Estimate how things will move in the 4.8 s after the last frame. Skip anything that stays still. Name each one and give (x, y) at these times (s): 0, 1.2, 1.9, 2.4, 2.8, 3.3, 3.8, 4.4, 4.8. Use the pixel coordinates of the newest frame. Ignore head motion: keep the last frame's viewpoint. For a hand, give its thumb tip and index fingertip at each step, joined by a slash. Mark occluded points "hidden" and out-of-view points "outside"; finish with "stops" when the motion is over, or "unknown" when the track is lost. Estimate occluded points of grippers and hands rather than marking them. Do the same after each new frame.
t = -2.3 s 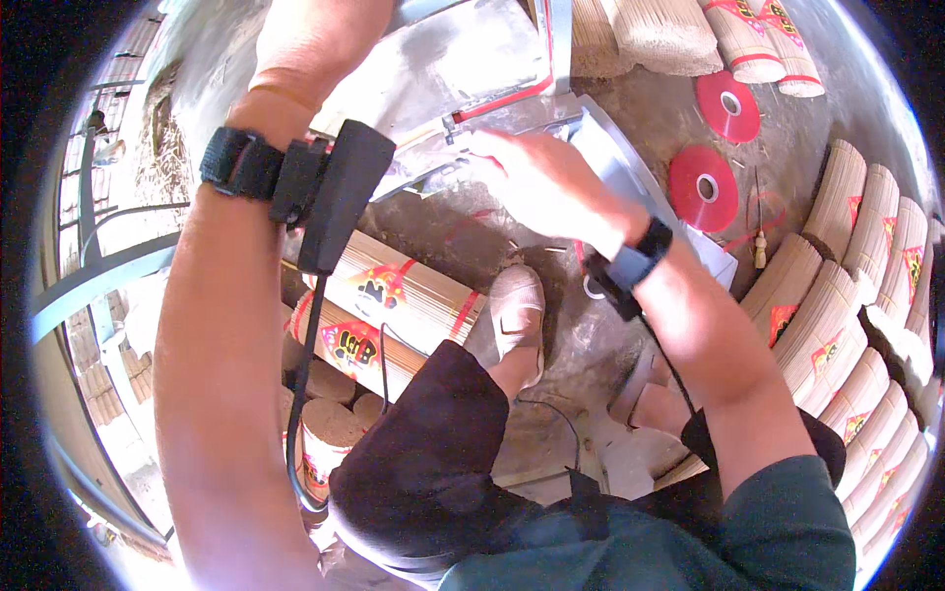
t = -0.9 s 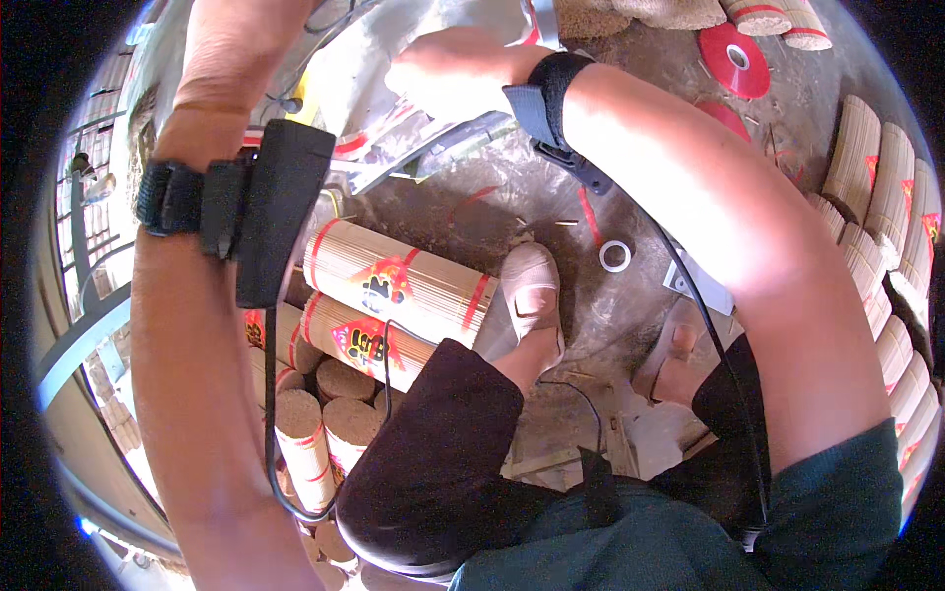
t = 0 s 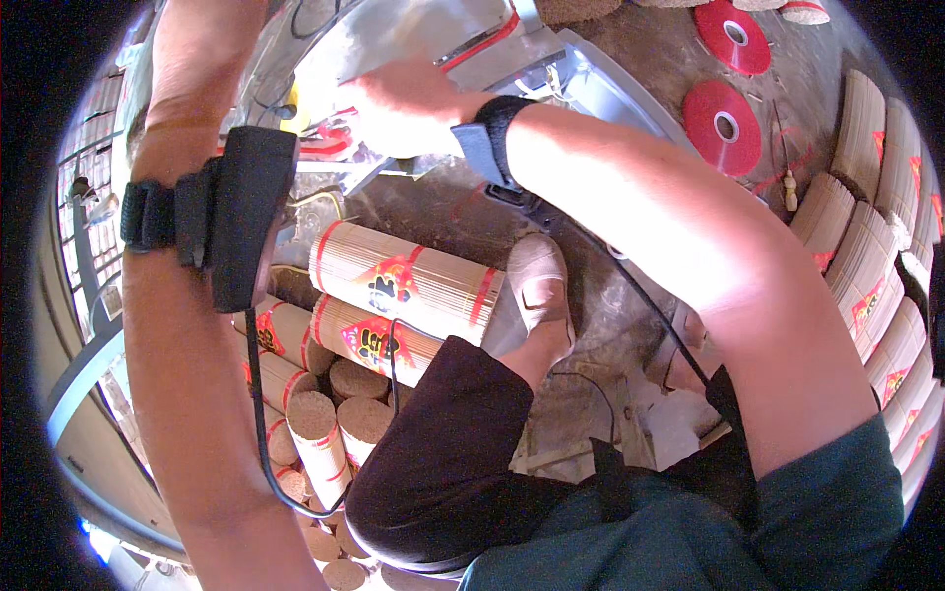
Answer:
loose red tape strip: (475, 47) (467, 52) (392, 107) (432, 115) (487, 109) (563, 101) (665, 83) (768, 188) (828, 415)
red-handled thread snips: (343, 115) hidden (421, 67) (565, 71) (685, 70) (796, 97) hidden hidden hidden
left hand: outside outside outside outside outside outside outside/(317, 8) outside/(318, 8) unknown
right hand: (363, 121)/(350, 107) (349, 116)/(353, 106) (447, 78)/(453, 65) (584, 98)/(586, 65) (688, 92)/(696, 69) (792, 111)/(805, 92) unknown

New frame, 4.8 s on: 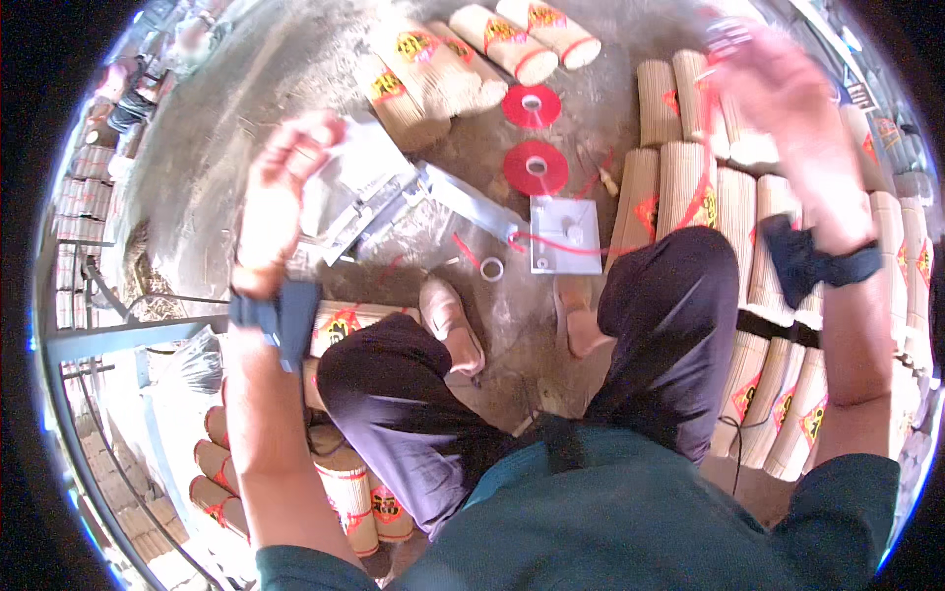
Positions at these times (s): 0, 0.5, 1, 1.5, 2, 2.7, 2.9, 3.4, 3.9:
loose red tape strip: (628, 244) (454, 369) (415, 379) (271, 354) (160, 305) (223, 354) (253, 363) hidden hidden
red-handled thread snips: (727, 37) (456, 255) (737, 81) (713, 151) (598, 151) (535, 189) (512, 224) (527, 214) (537, 208)
left hand: (322, 137)/(332, 118) (464, 402)/(484, 389) (360, 456)/(367, 446) (216, 455)/(221, 452) (172, 402)/(170, 388) (198, 378)/(194, 374) (204, 382)/(186, 375) (256, 285)/(304, 267) (398, 219)/(410, 239)
right hand: (723, 67)/(714, 30) (456, 326)/(459, 305) (750, 106)/(713, 47) (697, 133)/(679, 86) (588, 168)/(566, 142) (531, 209)/(527, 202) (513, 230)/(511, 227) (537, 311)/(538, 307) (534, 215)/(540, 209)

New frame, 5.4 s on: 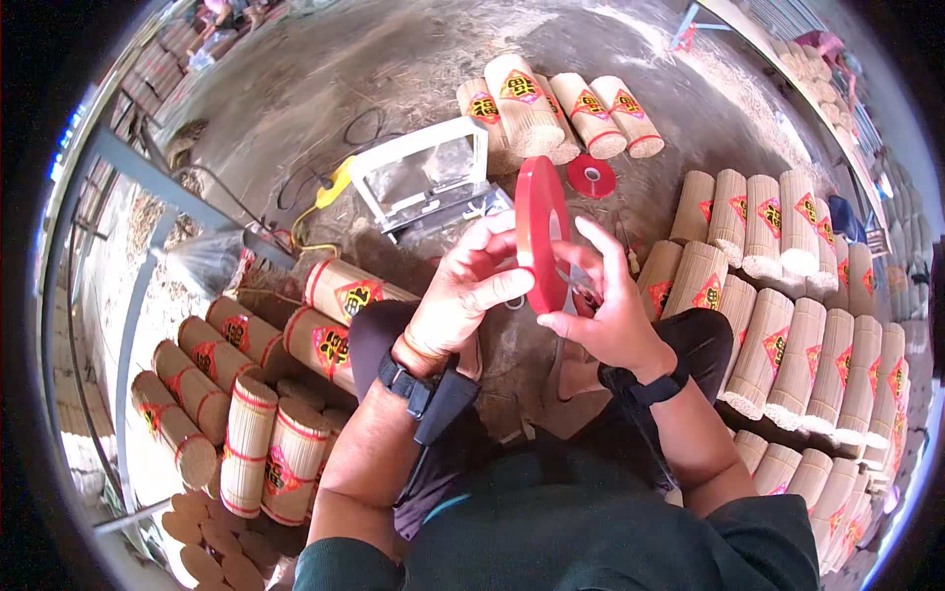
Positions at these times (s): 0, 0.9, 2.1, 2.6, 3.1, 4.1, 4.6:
red-handled thread snips: (582, 298) (562, 383) (551, 359) (551, 363) (538, 383) (575, 325) (578, 324)
large red tape roll: (543, 233) (517, 262) (518, 300) (520, 300) (513, 299) (519, 322) (524, 324)
left hand: (532, 281)/(533, 217) (460, 343)/(480, 291) (497, 366)/(500, 309) (508, 393)/(507, 316) (489, 382)/(493, 322) (516, 384)/(513, 337) (518, 387)/(515, 325)
right hand: (547, 319)/(580, 224) (533, 395)/(545, 317) (511, 406)/(529, 320) (511, 411)/(536, 322) (499, 424)/(524, 343) (538, 367)/(542, 326) (540, 372)/(549, 335)

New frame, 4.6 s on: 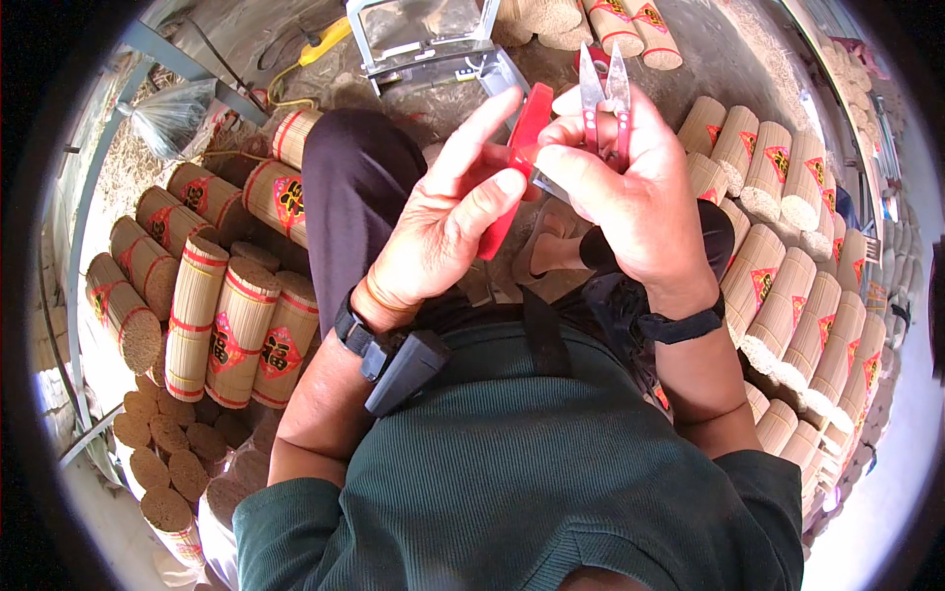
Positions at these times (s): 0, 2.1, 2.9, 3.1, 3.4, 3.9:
red-handled thread snips: (605, 103) (541, 194) (530, 194) (535, 195) (530, 190) (550, 205)
large red tape roll: (515, 165) (491, 148) stops
left hand: (516, 178)/(520, 112) (478, 170)/(494, 120) (485, 181)/(498, 126) (488, 184)/(501, 131) (500, 192)/(515, 139) (495, 194)/(511, 140)
right hand: (550, 153)/(565, 117) (573, 218)/(552, 212) (556, 206)/(535, 217) (554, 204)/(532, 215) (543, 200)/(517, 198) (547, 190)/(517, 222)

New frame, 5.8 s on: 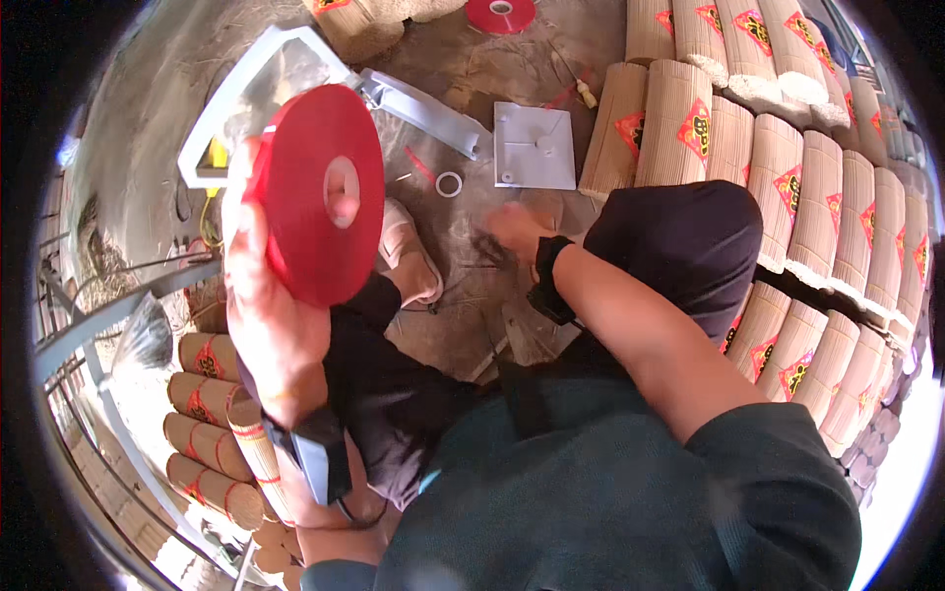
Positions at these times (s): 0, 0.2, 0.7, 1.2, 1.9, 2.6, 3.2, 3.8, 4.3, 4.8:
large red tape roll: (322, 195) (337, 179) (352, 145) (379, 232) (429, 244) (489, 208) (473, 229) (470, 286) (441, 293) (438, 291)
square grey plastic reel holder: (533, 146) (533, 146) (544, 127) (535, 162) (513, 294) (518, 305) (508, 362) (505, 407) (481, 322) (471, 345)
left hand: (234, 219)/(254, 147) (236, 222)/(248, 170) (279, 165)/(288, 125) (270, 252)/(302, 165) (516, 292)/(545, 257) (501, 365)/(536, 314) (277, 274)/(292, 219) (235, 291)/(329, 216) (271, 283)/(332, 222) (269, 296)/(331, 232)
right hand: (488, 240)/(490, 220) (514, 184)/(514, 193) (544, 148)/(534, 153) (548, 196)/(536, 196) (529, 285)/(504, 270) (549, 279)/(523, 275) (569, 312)/(533, 296) (594, 335)/(552, 317) (617, 273)/(567, 252) (595, 184)/(575, 178)

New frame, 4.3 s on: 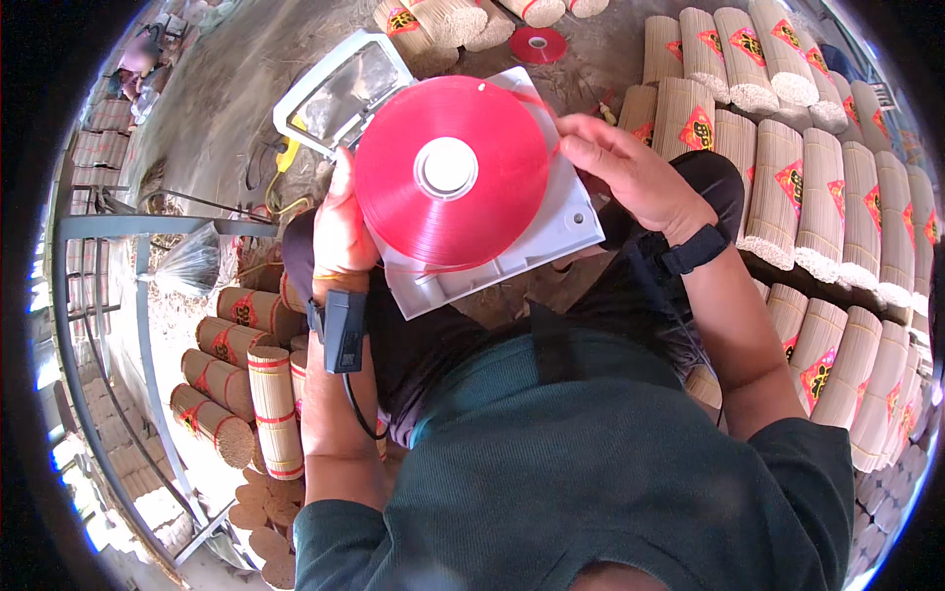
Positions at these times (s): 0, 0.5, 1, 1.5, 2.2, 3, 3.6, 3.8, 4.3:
large red tape roll: (449, 170) (449, 179) (476, 201) (487, 206) (414, 178) (388, 138) (388, 144) stops
square grey plastic reel holder: (475, 195) (469, 204) (484, 222) (491, 226) (463, 194) (422, 157) (412, 164) stops
left hand: (336, 152)/(386, 134) (332, 163)/(384, 142) (358, 162)/(411, 151) (379, 157)/(427, 150) (328, 159)/(389, 130) (278, 181)/(323, 143) (277, 187)/(326, 142) (283, 188)/(329, 149) (279, 184)/(331, 140)
right hand: (566, 141)/(539, 146) (553, 100)/(547, 106) outside/(463, 8) (301, 13)/(301, 31) outside (821, 194)/(831, 164) (465, 138)/(478, 94) (440, 147)/(442, 98) (471, 158)/(488, 127)

